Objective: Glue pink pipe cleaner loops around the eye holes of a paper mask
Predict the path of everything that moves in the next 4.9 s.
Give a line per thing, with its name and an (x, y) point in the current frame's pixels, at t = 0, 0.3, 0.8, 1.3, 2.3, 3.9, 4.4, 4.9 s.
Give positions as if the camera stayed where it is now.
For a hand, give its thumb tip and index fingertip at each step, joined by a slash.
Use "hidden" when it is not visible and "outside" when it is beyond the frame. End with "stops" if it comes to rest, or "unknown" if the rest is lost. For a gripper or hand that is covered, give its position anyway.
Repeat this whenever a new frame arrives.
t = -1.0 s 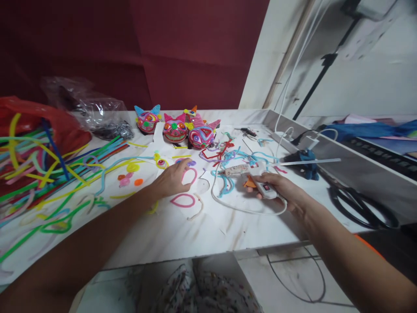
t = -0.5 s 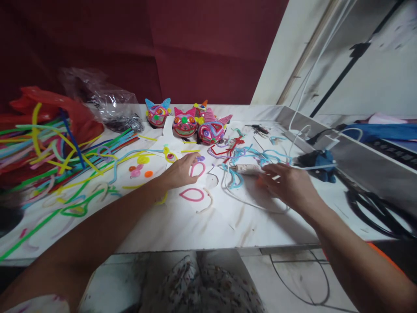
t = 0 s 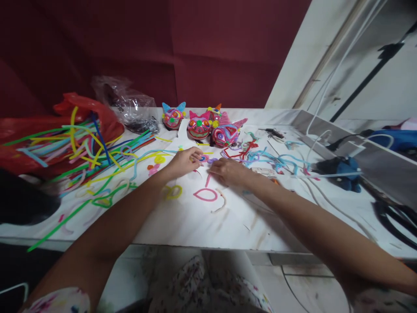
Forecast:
white paper mask with eye holes: (218, 197) (218, 195) (217, 195) (209, 201) (210, 205) stops
pink pipe cleaner loop: (208, 179) (209, 180) (218, 177) (214, 183) (189, 176) (206, 156) (204, 157) (203, 158)
yellow pipe cleaner loop: (173, 192) (173, 192) (173, 191) (170, 184) (176, 173) hidden hidden hidden
left hand: (200, 165)/(202, 157) (193, 173)/(194, 170) (174, 197)/(177, 194) (170, 186)/(175, 186) (182, 174)/(185, 175) (206, 166)/(198, 163) (207, 170)/(198, 168) (206, 169)/(197, 168)
right hand: (217, 175)/(209, 174) (216, 173)/(214, 174) (207, 169)/(208, 165) (205, 176)/(207, 170) (197, 166)/(193, 171) (200, 164)/(208, 161) (199, 163)/(207, 161) (196, 165)/(206, 163)

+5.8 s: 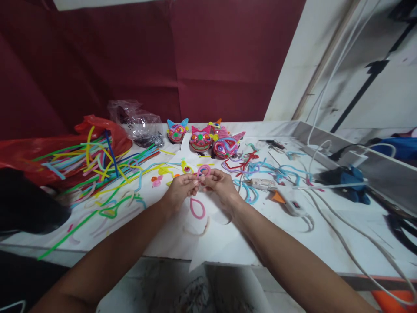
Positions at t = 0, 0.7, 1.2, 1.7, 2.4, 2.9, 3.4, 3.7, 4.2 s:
pink pipe cleaner loop: (204, 173) (205, 181) (205, 176) (206, 179) (207, 179) (207, 180) (207, 182) (207, 181) (205, 176)
right hand: (198, 177)/(203, 174) (210, 176)/(204, 178) (210, 170)/(206, 174) (211, 175)/(206, 175) (209, 174)/(203, 174) (210, 174)/(202, 173) (210, 186)/(202, 176) (210, 185)/(204, 175) (196, 186)/(205, 187)

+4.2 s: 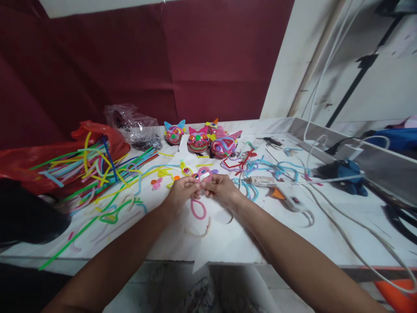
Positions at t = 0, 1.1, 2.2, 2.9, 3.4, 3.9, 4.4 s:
pink pipe cleaner loop: (205, 177) (204, 175) (200, 182) (203, 183) (202, 178) (196, 172) (194, 171)
left hand: (205, 186)/(198, 184) (205, 189)/(200, 185) (203, 194)/(197, 188) (204, 198)/(199, 190) (205, 193)/(197, 186) (201, 185)/(195, 181) (202, 184)/(193, 180)
right hand: (195, 187)/(205, 187) (194, 189)/(203, 189) (202, 174)/(197, 174) (206, 176)/(200, 179) (208, 170)/(202, 172) (201, 181)/(202, 183) (199, 183)/(199, 185)

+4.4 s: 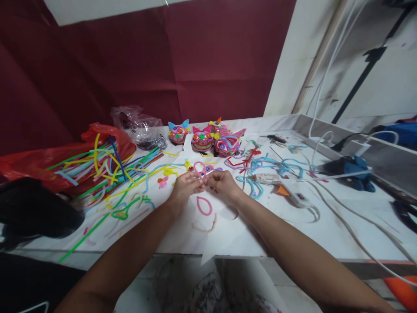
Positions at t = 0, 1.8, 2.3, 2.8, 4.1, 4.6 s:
pink pipe cleaner loop: (199, 169) (199, 170) (199, 169) (199, 178) (212, 180) (201, 190)
left hand: (207, 181)/(199, 177) (208, 183)/(201, 182) (210, 183)/(200, 181) (197, 171)/(190, 170) (192, 194)/(193, 188) (193, 183)/(200, 182)
right hand: (204, 180)/(205, 183) (202, 183)/(205, 184) (201, 184)/(206, 185) (203, 190)/(212, 191) (219, 189)/(229, 190) (210, 199)/(216, 198)

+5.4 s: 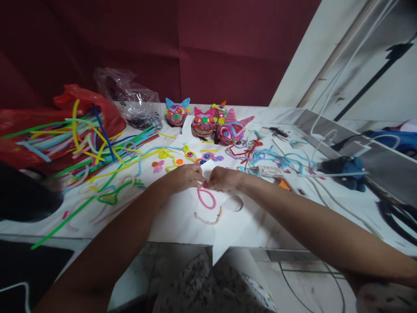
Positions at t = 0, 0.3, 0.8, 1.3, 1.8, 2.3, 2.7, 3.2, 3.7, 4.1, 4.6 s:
left hand: (200, 183)/(205, 185) (202, 180)/(204, 185) (201, 181)/(205, 184) (201, 182)/(205, 184) (199, 182)/(203, 185) (200, 184)/(204, 185) (192, 162)/(195, 162) (192, 173)/(198, 170) (197, 180)/(204, 180) (190, 182)/(199, 178) (195, 182)/(203, 181)
right hand: (205, 188)/(213, 189) (205, 186)/(213, 190) (218, 185)/(212, 189) (220, 199)/(213, 197) (219, 197)/(212, 191) (217, 193)/(211, 191) stops

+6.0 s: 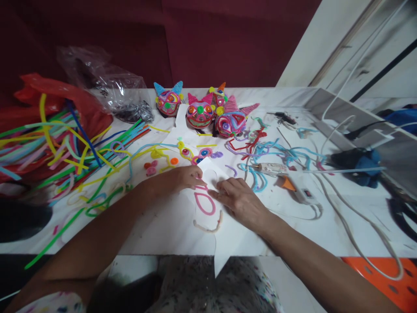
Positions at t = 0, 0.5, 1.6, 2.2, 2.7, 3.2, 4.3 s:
left hand: (195, 186)/(203, 189) (199, 185)/(198, 190) (198, 185)/(203, 193) (197, 186)/(204, 194) (198, 188)/(205, 194) (198, 187)/(206, 194) (203, 186)/(206, 191)

